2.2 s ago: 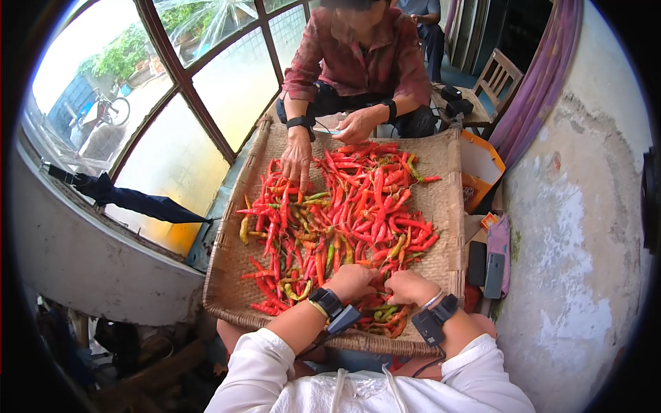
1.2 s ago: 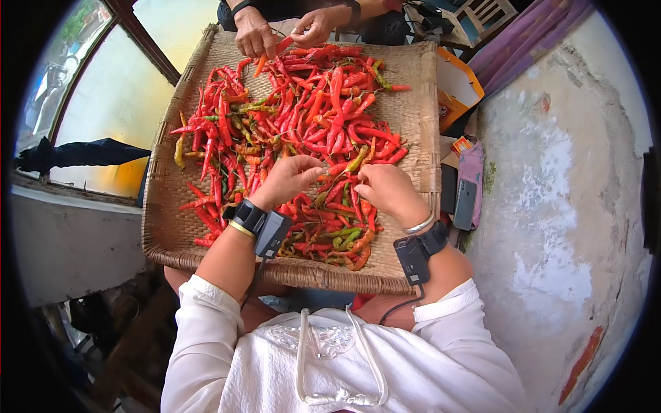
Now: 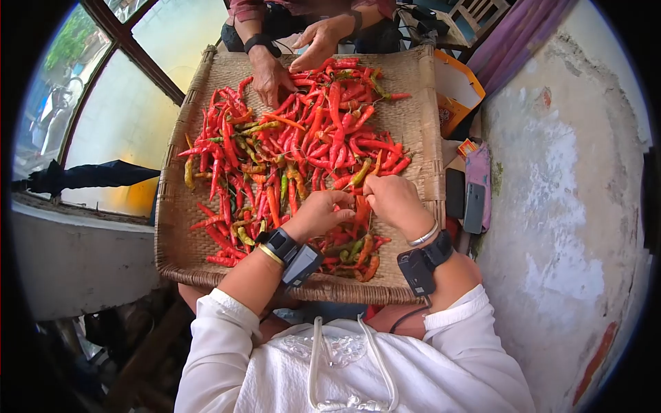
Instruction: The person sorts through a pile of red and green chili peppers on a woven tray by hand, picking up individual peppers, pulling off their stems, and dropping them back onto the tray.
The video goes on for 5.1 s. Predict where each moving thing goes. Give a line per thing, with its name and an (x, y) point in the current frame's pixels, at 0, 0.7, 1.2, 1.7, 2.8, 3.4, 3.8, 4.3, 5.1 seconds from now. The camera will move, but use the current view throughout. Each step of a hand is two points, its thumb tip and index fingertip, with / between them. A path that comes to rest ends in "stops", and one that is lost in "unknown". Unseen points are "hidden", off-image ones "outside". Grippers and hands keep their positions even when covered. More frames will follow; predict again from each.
orange chili pepper: (360, 212) (258, 145) stops
left hand: (349, 212)/(350, 203) (312, 165)/(314, 162) (341, 197)/(343, 179) (347, 227)/(352, 217) (336, 191)/(340, 185) (344, 205)/(347, 198) (350, 203)/(356, 194) (334, 188)/(340, 192) (342, 214)/(346, 199)
right hand: (373, 194)/(373, 191) (354, 182)/(358, 167) (358, 209)/(363, 198) (361, 254)/(363, 240) (375, 188)/(370, 179) (374, 184)/(373, 181) (358, 201)/(367, 198) (348, 195)/(350, 185) (361, 209)/(361, 207)

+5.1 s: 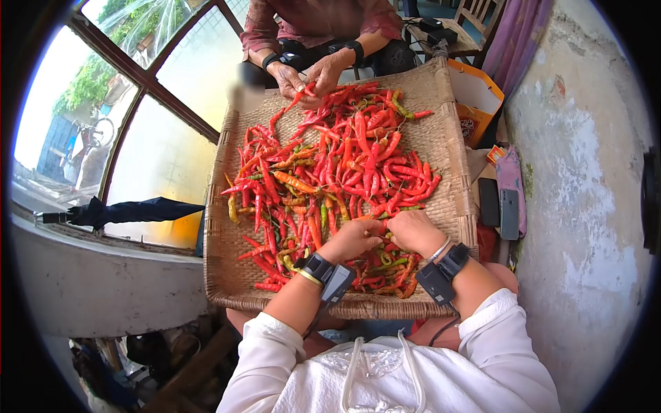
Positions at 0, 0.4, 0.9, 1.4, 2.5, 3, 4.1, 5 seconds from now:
left hand: (379, 239)/(382, 225) (366, 209)/(372, 201) (341, 193)/(347, 189) (382, 231)/(382, 217) (366, 223)/(367, 218) (375, 231)/(377, 221) (330, 198)/(323, 203) (341, 211)/(336, 201)
right hand: (396, 233)/(397, 231) (379, 217)/(384, 220) (396, 215)/(392, 210) (395, 226)/(394, 222) (394, 229)/(392, 224) (397, 221)/(400, 220) (383, 228)/(388, 222) (385, 233)/(392, 225)

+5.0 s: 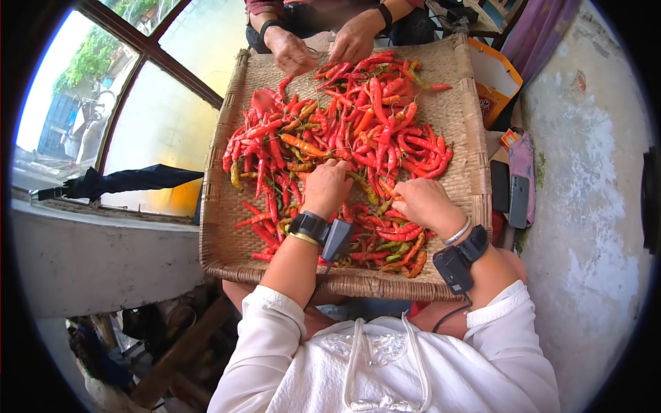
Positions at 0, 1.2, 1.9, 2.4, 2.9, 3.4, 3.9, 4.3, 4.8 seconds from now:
small bright green chili pepper: (335, 184) (335, 184) (343, 185) (347, 185) (319, 116) stops
left hand: (349, 180)/(345, 169) (335, 201)/(324, 198) (341, 184)/(329, 187) (342, 195)/(334, 206) (368, 205)/(366, 196) (314, 205)/(316, 202) (268, 179)/(280, 179) (261, 175)/(273, 170) (300, 207)/(300, 205)
right hand: (396, 206)/(404, 198) (401, 206)/(408, 199) (397, 208)/(404, 199) (403, 209)/(408, 200) (414, 209)/(419, 201) (373, 228)/(370, 220) (336, 224)/(338, 216) (310, 151)/(314, 147) (338, 224)/(335, 219)

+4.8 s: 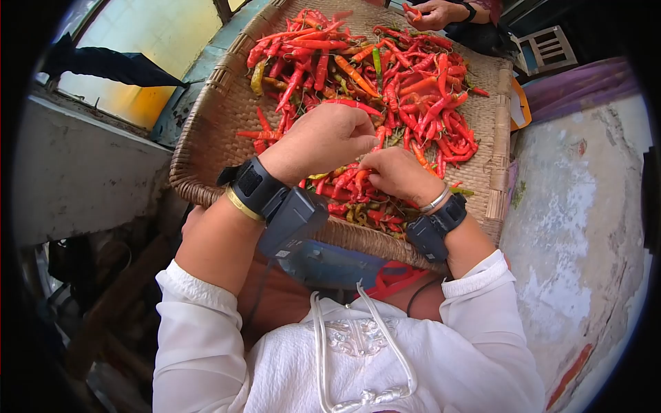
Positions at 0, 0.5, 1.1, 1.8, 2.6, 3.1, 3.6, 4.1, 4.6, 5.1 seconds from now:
yellow-orange chili pepper: hidden hidden hidden hidden hidden hidden (414, 109) (381, 46) stops
red-orange chili pepper: hidden hidden hidden hidden hidden hidden hidden hidden (442, 169) (430, 149)
red chili pepper: hidden hidden hidden (401, 106) (390, 69) (390, 69) (390, 69) hidden hidden hidden
left hand: (374, 140)/(364, 138) (318, 181)/(311, 167) (373, 86)/(368, 79) (406, 123)/(402, 119) (388, 155)/(396, 137) (384, 175)/(394, 155) (409, 118)/(409, 127) (410, 150)/(407, 149) (419, 198)/(416, 183) (410, 167)/(407, 163)
right hand: (372, 175)/(369, 170) (414, 136)/(407, 127) (432, 186)/(436, 178) (446, 149)/(436, 150) (430, 173)/(430, 165) (422, 177)/(427, 168) (448, 154)/(450, 146) (456, 169)/(456, 161) (460, 151)/(456, 149) (465, 145)/(454, 141)

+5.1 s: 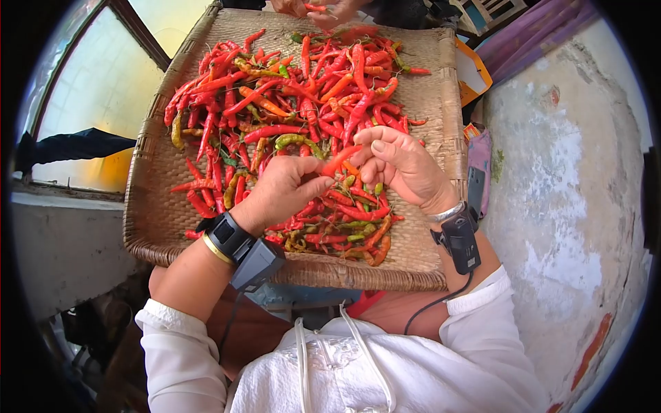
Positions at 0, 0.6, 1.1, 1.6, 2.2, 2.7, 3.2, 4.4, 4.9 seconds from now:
red-orange chili pepper: (339, 160) (267, 85) stops
light green chili pepper: hidden (346, 182) (323, 173) (300, 156) stops
left hand: (325, 185)/(323, 180) (333, 181)/(335, 182) (317, 174)/(313, 180) (308, 200)/(326, 177) (309, 198)/(312, 188) (297, 203)/(299, 200) (220, 140)/(216, 138) (213, 216)/(217, 208) (213, 222)/(216, 212)
right hand: (375, 143)/(361, 143) (351, 179)/(342, 175) (353, 197)/(344, 183) (351, 203)/(338, 195) (358, 153)/(351, 134) (351, 220)/(345, 211) (344, 213)/(340, 203) unknown

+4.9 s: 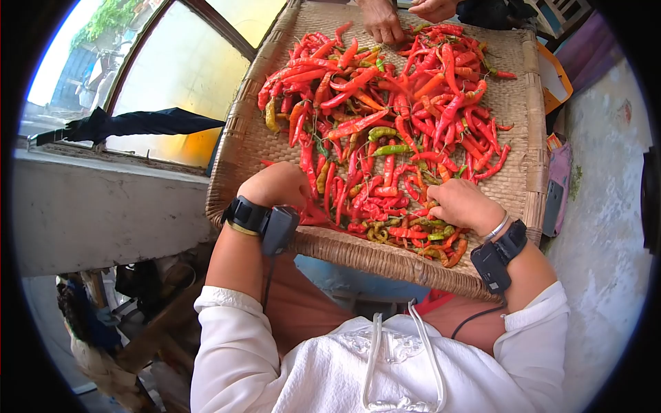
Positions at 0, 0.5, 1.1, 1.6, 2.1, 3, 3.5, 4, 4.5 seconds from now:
red chili pepper: hidden hidden hidden hidden hidden hidden hidden (458, 160) (464, 139)
left hand: (300, 203)/(304, 194) (296, 180)/(296, 169) (320, 170)/(316, 168) (298, 166)/(292, 163) (292, 187)/(281, 179) (456, 155)/(453, 154) (447, 150)/(445, 145) (451, 162)/(457, 152) (449, 155)/(447, 159)
right hand: (435, 213)/(439, 200) (433, 212)/(438, 200) (434, 211)/(437, 200) (436, 211)/(440, 201) (471, 173)/(470, 173) (471, 144)/(464, 136) (515, 135)/(503, 130) (525, 131)/(514, 124) (487, 143)/(482, 143)

